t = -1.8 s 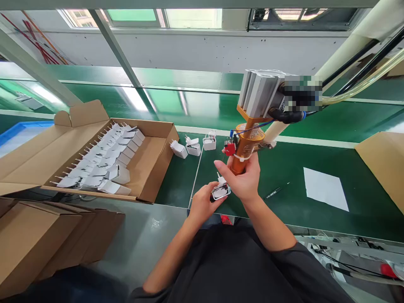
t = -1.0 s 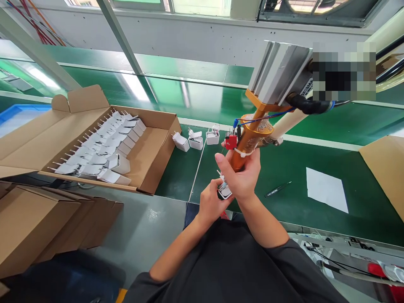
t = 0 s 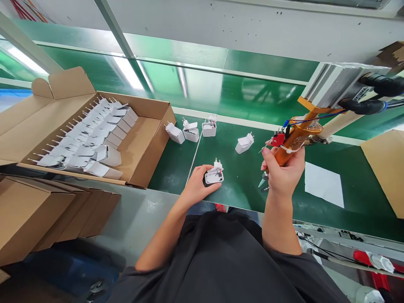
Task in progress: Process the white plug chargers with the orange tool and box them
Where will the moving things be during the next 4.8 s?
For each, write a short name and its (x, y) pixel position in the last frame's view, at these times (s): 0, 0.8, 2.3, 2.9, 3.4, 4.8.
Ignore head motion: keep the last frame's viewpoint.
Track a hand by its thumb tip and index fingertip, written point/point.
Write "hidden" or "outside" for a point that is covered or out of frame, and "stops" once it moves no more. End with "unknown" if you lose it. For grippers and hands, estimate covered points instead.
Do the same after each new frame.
orange pneumatic dispensing tool: (304, 128) (303, 132) (302, 140) (303, 141) (288, 134) (267, 123)
white plug charger: (214, 175) (218, 176) (244, 162) (246, 148) stops
white plug charger: (209, 128) (209, 128) (209, 128) (211, 128) (215, 182) (218, 189)
left hand: (218, 183)/(216, 171) (218, 179)/(220, 170) (243, 167)/(240, 155) (206, 133)/(209, 111) (213, 189)/(209, 167) (224, 194)/(220, 185)
right hand: (263, 149)/(278, 146) (268, 152)/(278, 149) (275, 158)/(280, 153) (277, 159)/(283, 155) (251, 163)/(265, 160) (214, 159)/(230, 153)

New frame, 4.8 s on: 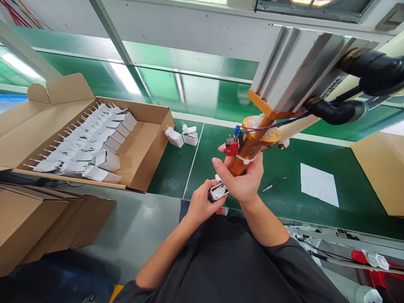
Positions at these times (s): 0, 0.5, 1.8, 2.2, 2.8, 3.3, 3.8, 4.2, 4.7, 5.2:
orange pneumatic dispensing tool: (263, 126) (266, 124) (285, 131) (281, 134) (289, 136) (299, 146) (298, 139) (298, 136) (300, 147) (302, 144)
white plug charger: (244, 151) (244, 151) (244, 151) (244, 151) (244, 151) (240, 148) (237, 145) (219, 126) (206, 114) (197, 106)
white plug charger: (218, 191) (224, 192) (216, 177) (215, 179) (213, 181) (244, 155) (226, 148) (207, 126) (204, 116) (202, 109)
white plug charger: (242, 144) (242, 144) (242, 144) (242, 144) (242, 144) (242, 144) (243, 143) (229, 128) (214, 103) (193, 104)
left hand: (223, 196)/(220, 188) (233, 196)/(225, 187) (216, 180)/(222, 167) (220, 181)/(221, 171) (221, 183)/(220, 176) (250, 157)/(252, 140) (243, 138)/(238, 128) (212, 106)/(220, 108) (230, 102)/(212, 93) (190, 145)/(194, 137)
right hand: (215, 161)/(230, 155) (216, 160)/(228, 158) (246, 155)/(259, 154) (248, 156)/(259, 153) (261, 158)/(270, 152) (274, 164)/(280, 158) (277, 160)/(279, 155) (276, 157)/(280, 154) (276, 161)/(278, 157) (277, 162)/(281, 157)

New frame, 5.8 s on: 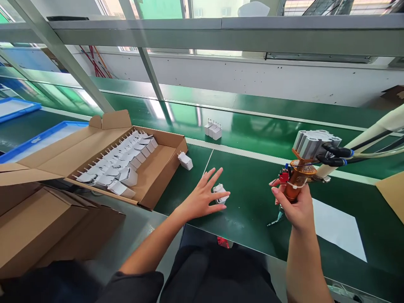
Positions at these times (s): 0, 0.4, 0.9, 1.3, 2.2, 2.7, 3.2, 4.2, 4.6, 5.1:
orange pneumatic dispensing tool: (301, 170) (288, 166) (286, 178) (281, 165) (251, 157) (252, 156) (253, 155) (251, 154) (299, 163) (301, 166)
white plug charger: (220, 194) (223, 198) (215, 198) (226, 200) (217, 213) (218, 213) (225, 215) (218, 193) (223, 198) (225, 199)
left hand: (222, 206)/(228, 196) (238, 205)/(221, 180) (215, 196)/(216, 187) (231, 207)/(227, 196) (221, 218)/(220, 208) (222, 218)/(222, 208) (234, 219)/(227, 208) (230, 197)/(222, 181) (232, 205)/(223, 181) (226, 203)/(231, 184)
right hand: (273, 188)/(280, 183) (256, 186)/(262, 182) (258, 187)/(266, 186) (245, 182)/(255, 177) (219, 181)/(229, 178) (215, 180)/(228, 177) (217, 181)/(227, 182) (242, 180)/(248, 178) (267, 185)/(276, 182) (268, 185)/(277, 182)

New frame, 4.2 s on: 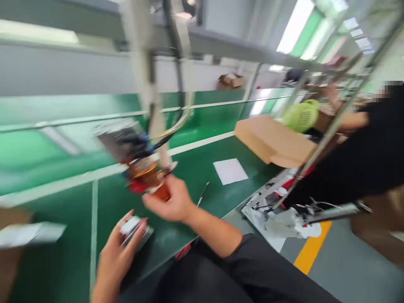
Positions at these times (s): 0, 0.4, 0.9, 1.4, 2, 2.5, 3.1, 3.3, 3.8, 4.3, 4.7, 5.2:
orange pneumatic dispensing tool: (140, 168) (182, 156) (185, 156) (187, 158) (186, 161) (185, 161) (183, 161) (171, 162) (136, 168) (136, 173) (127, 173) (130, 174)
white plug charger: (134, 231) (147, 229) (148, 229) (152, 231) (109, 215) stops
white plug charger: (44, 233) (44, 233) (44, 233) (44, 233) (31, 237) (89, 260) (141, 235) (143, 234) (150, 241) (149, 248) (155, 245) (155, 239)
left hand: (152, 222)/(141, 210) (159, 227)/(141, 209) (153, 231)/(148, 207) (158, 229)/(152, 222) (84, 225)/(74, 205) (114, 256)/(116, 247) (147, 236)/(136, 219) (139, 233)/(140, 223) (159, 241)/(152, 234) (160, 245)/(155, 236) (167, 241)/(161, 238) (167, 238)/(159, 233)
right hand: (142, 203)/(153, 194) (171, 189)/(178, 180) (171, 188)/(179, 179) (172, 187)/(178, 178) (175, 187)/(182, 180) unknown

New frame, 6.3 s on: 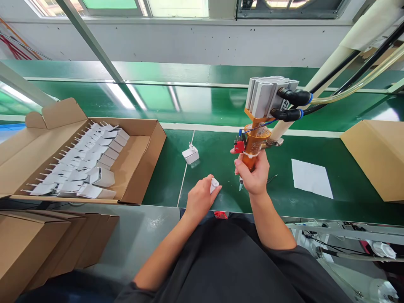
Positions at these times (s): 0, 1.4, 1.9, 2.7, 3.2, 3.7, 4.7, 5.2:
orange pneumatic dispensing tool: (258, 131) (260, 140) (243, 146) (279, 152) (254, 138) (225, 129) (223, 125) (227, 126)
white plug charger: (191, 155) hidden (172, 109) stops
white plug charger: (213, 184) hidden (176, 112) stops
white plug charger: hidden (285, 171) (285, 171) (206, 181) (202, 183) (204, 194) (213, 195) (214, 194)
right hand: (234, 161)/(243, 157) (249, 159)/(253, 159) (251, 171)/(251, 168) (260, 179)/(265, 174) (224, 168)/(234, 161) (196, 163)/(208, 154) (188, 163)/(206, 155) (193, 166)/(208, 158)

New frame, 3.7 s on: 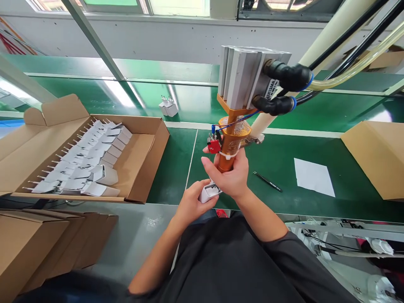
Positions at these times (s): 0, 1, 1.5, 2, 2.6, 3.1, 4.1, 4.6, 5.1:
orange pneumatic dispensing tool: (234, 126) (233, 122) (237, 123) (262, 122) (276, 126) (273, 130) (279, 135) hidden hidden
white plug charger: (210, 192) (218, 193) (220, 192) (214, 192) (212, 180) (212, 184) (178, 113) (180, 118) (174, 116)
left hand: (214, 197)/(213, 186) (223, 196)/(219, 189) (226, 194)/(220, 184) (218, 194)/(214, 188) (214, 184)/(216, 171) (217, 186)/(214, 178) (185, 109)/(179, 108) (185, 106)/(173, 95) (56, 184)/(57, 171)
right hand: (204, 160)/(217, 151) (198, 160)/(215, 152) (203, 162)/(217, 155) (229, 151)/(240, 144) (246, 155)/(253, 149) (247, 157)/(254, 151) (259, 156)/(268, 158) unknown

